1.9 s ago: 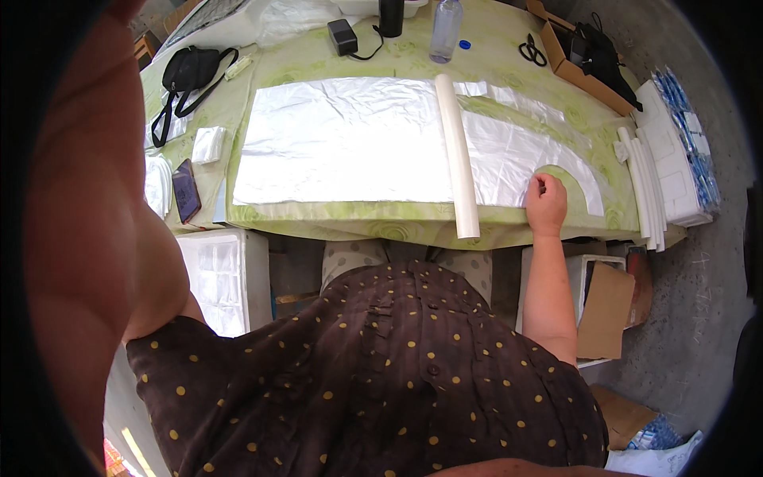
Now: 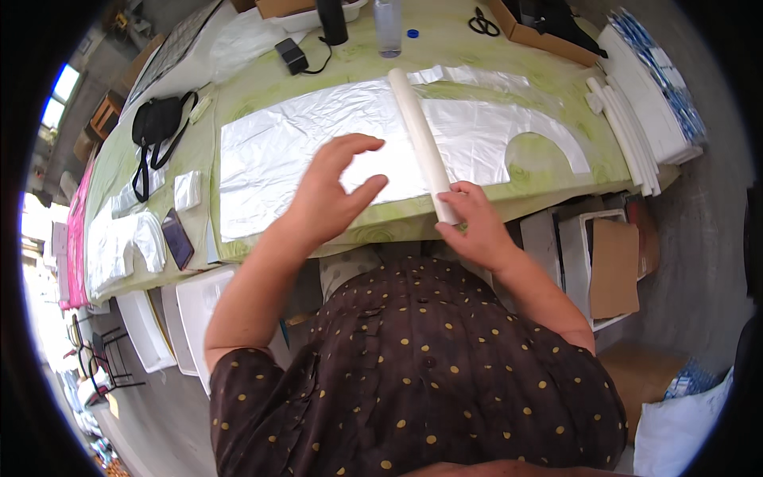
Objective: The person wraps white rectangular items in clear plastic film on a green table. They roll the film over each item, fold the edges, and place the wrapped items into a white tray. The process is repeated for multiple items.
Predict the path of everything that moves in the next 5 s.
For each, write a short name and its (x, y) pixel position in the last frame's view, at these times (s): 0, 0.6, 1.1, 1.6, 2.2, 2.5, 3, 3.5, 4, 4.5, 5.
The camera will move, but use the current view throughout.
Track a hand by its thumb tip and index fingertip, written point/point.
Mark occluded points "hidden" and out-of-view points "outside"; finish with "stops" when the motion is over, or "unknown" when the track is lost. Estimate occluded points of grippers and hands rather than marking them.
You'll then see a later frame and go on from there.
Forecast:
cream roller tube: (424, 144) (420, 150) (410, 148) (410, 148) (410, 148) (410, 148) (410, 148) (410, 148) (410, 148) (410, 148) (403, 152)
thin clear plastic sheet: (379, 129) (379, 129) (394, 150) (390, 152) (460, 117) (430, 110) (370, 148) (373, 153) (368, 153) (386, 151) (423, 139)
left hand: (378, 181)/(376, 144) (422, 184)/(425, 156) (475, 174)/(473, 162) (469, 147)/(462, 145) (482, 129)/(470, 117) (414, 73)/(411, 72) (295, 133)/(283, 120) (289, 146)/(275, 132) (284, 191)/(276, 175) (369, 146)/(370, 139) (387, 173)/(386, 142)
right hand: (444, 222)/(446, 197) (478, 198)/(482, 182) (518, 150)/(518, 144) (513, 152)/(515, 146) (492, 130)/(492, 90) (466, 147)/(471, 109) (491, 158)/(495, 135) (494, 156)/(497, 137) (494, 157)/(496, 141) (494, 157)/(495, 143) (422, 239)/(411, 219)

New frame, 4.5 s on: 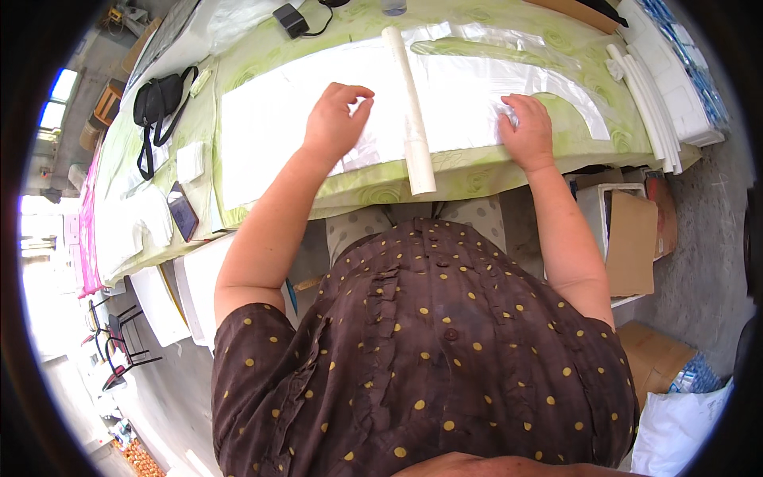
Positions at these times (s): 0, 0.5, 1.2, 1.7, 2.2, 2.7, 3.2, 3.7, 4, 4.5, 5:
cream roller tube: (410, 109) (407, 110) (407, 122) (375, 128) (350, 134) (350, 135) (348, 133) (345, 136) (343, 137) (350, 138) (338, 137)
thin clear plastic sheet: (387, 110) (427, 96) (427, 97) (408, 91) (399, 115) (409, 103) (401, 106) (411, 110) (390, 99) (340, 97) (331, 108)
left hand: (370, 105)/(370, 98) (390, 132)/(388, 100) (390, 138)/(388, 92) (395, 123)/(393, 106) (369, 152)/(371, 118) (365, 152)/(368, 119) (362, 156)/(368, 124) unknown
right hand: (505, 116)/(506, 100) (427, 201)/(414, 179) (415, 196)/(410, 166) (417, 159)/(413, 139) (374, 90)/(372, 68) (524, 50)/(541, 38) (383, 72)/(385, 51) (577, 58)/(594, 55) (448, 70)/(452, 43) (351, 122)/(332, 90) (373, 186)/(359, 181)

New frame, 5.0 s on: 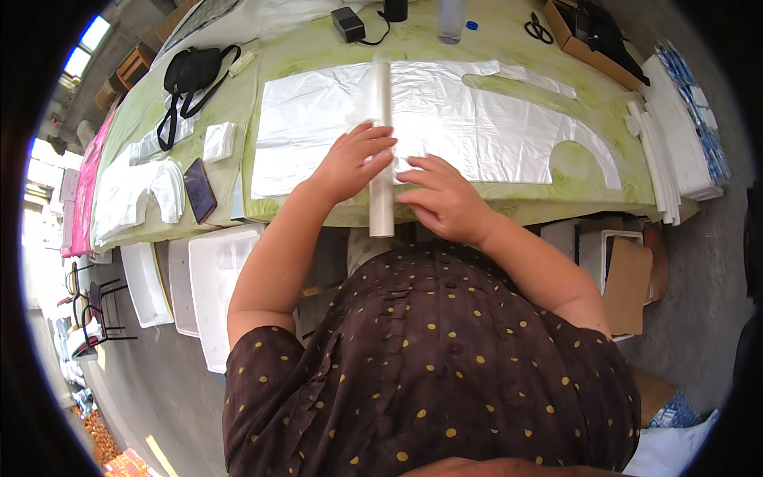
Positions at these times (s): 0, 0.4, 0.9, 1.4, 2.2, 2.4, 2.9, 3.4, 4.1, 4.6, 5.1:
cream roller tube: (380, 149) (341, 148) (341, 148) (347, 150) (310, 151) (303, 153) (269, 156) (280, 147) (417, 160) (458, 184) (465, 196)
thin clear plastic sheet: (381, 119) (343, 129) (339, 129) (346, 128) (312, 129) (304, 128) (271, 133) (277, 122) (409, 139) (437, 153) (443, 166)
left hand: (389, 158)/(391, 142) (351, 169)/(343, 147) (318, 141)/(300, 119) (355, 143)/(339, 116) (321, 152)/(316, 125) (319, 158)/(307, 140) (280, 149)/(250, 126) (282, 137)/(266, 112) (408, 132)/(403, 105) (392, 104)/(378, 88) (398, 98)/(394, 104)
right hand: (415, 203)/(404, 196) (451, 233)/(442, 225) (452, 233)/(446, 227) (456, 234)/(449, 227) (452, 235)/(447, 228) (451, 235)/(446, 228) (452, 237)/(447, 229) (453, 228)/(446, 213) (427, 228)/(436, 179) (477, 250)/(479, 206) (487, 264)/(488, 218)

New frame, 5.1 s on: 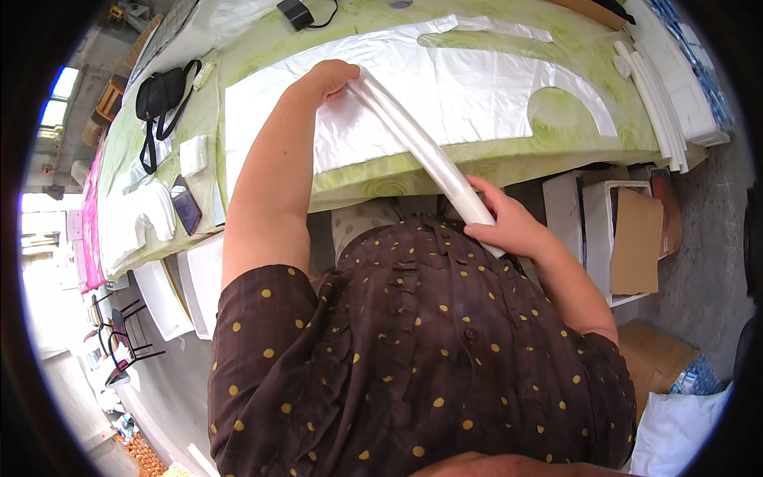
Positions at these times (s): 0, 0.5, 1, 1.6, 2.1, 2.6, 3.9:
cream roller tube: (436, 162) (511, 245) (497, 154) (456, 77) (465, 80) stops
thin clear plastic sheet: (411, 134) (411, 134) (418, 152) (412, 176) (403, 133) (397, 118) (411, 163)
left hand: (356, 74)/(354, 80) (361, 73)/(352, 70) (411, 186)/(436, 147) (400, 184)/(429, 166) (404, 169)/(398, 133) (388, 151)/(369, 112) (381, 170)/(402, 144)
right hand: (469, 232)/(468, 182) (550, 320)/(544, 289) (535, 233)/(539, 201) (499, 115)/(498, 82) (418, 145)/(420, 138) (412, 122)/(418, 113) (438, 159)/(428, 150)

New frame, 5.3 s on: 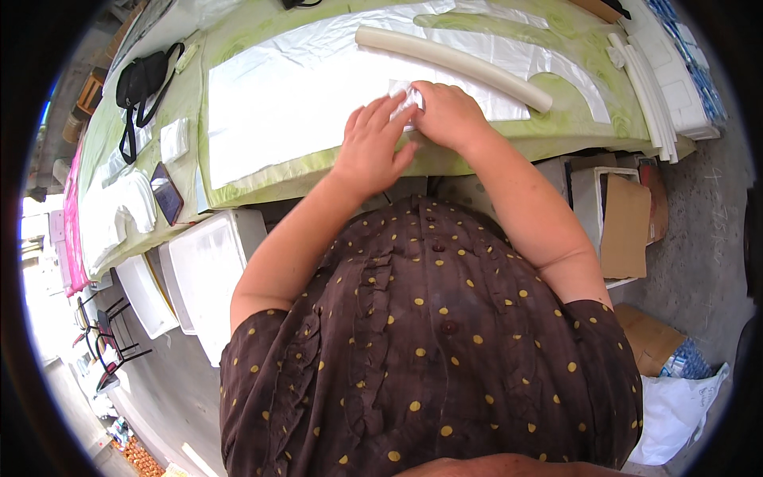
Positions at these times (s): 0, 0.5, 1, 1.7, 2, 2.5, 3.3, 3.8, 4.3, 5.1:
thin clear plastic sheet: (408, 105) (392, 176) (403, 175) (369, 171) (327, 183) (202, 268) (228, 246) hidden hidden hidden
stack of folded white plastic packets: (174, 140) (174, 140) (174, 140) (174, 140) (174, 140) (174, 140) (174, 140) (174, 140) (181, 142) (166, 216)
left hand: (413, 145)/(412, 106) (384, 159)/(396, 155) (368, 168)/(371, 159) (352, 175)/(352, 165) (309, 196)/(305, 181) (192, 265)/(191, 256) (231, 245)/(227, 235) (179, 208)/(173, 201) (184, 136)/(178, 148) (183, 124)/(155, 118)
right hand: (419, 109)/(417, 91) (412, 175)/(406, 145) (415, 161)/(419, 145) (393, 190)/(389, 160) (392, 189)/(385, 159) (396, 187)/(386, 173) (400, 189)/(392, 178) (485, 122)/(482, 114) (436, 129)/(429, 124) (428, 128)/(421, 124)

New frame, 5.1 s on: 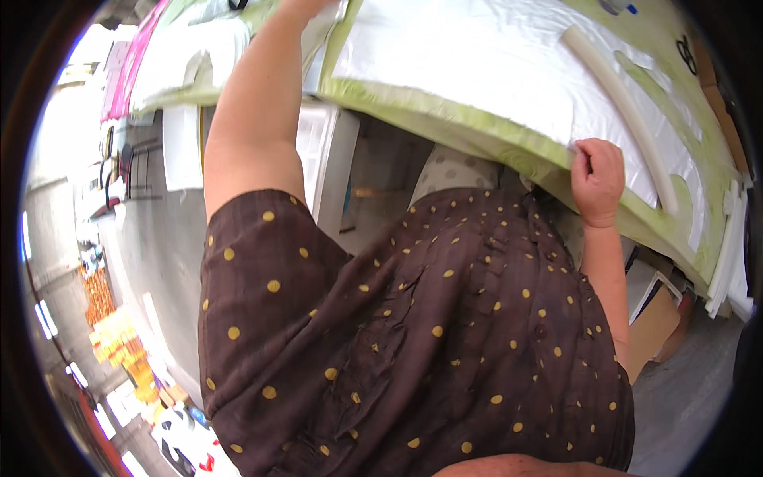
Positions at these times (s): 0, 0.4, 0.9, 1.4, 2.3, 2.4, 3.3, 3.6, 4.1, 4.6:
cream roller tube: (628, 114) (628, 114) (628, 114) (628, 114) (628, 114) (628, 114) (628, 114) (633, 112) (614, 101) (599, 115)
stack of folded white plastic packets: (260, 73) (235, 112) (323, 134) (324, 126) (318, 130) (318, 130) hidden hidden hidden hidden
left hand: outside (235, 108)/(233, 107) (332, 132)/(312, 121) (327, 130)/(316, 115) (309, 145)/(300, 138) (308, 146)/(300, 139) (318, 133)/(316, 119) (299, 116)/(294, 102) (594, 137)/(612, 119) (627, 159)/(627, 144)
right hand: (584, 152)/(582, 145) (587, 151)/(586, 143) (592, 150)/(589, 142) (592, 151)/(588, 144) (590, 153)/(587, 143) (588, 152)/(585, 143) (587, 157)/(587, 149) (657, 173)/(669, 155) (598, 157)/(614, 135) (613, 190)/(616, 176)

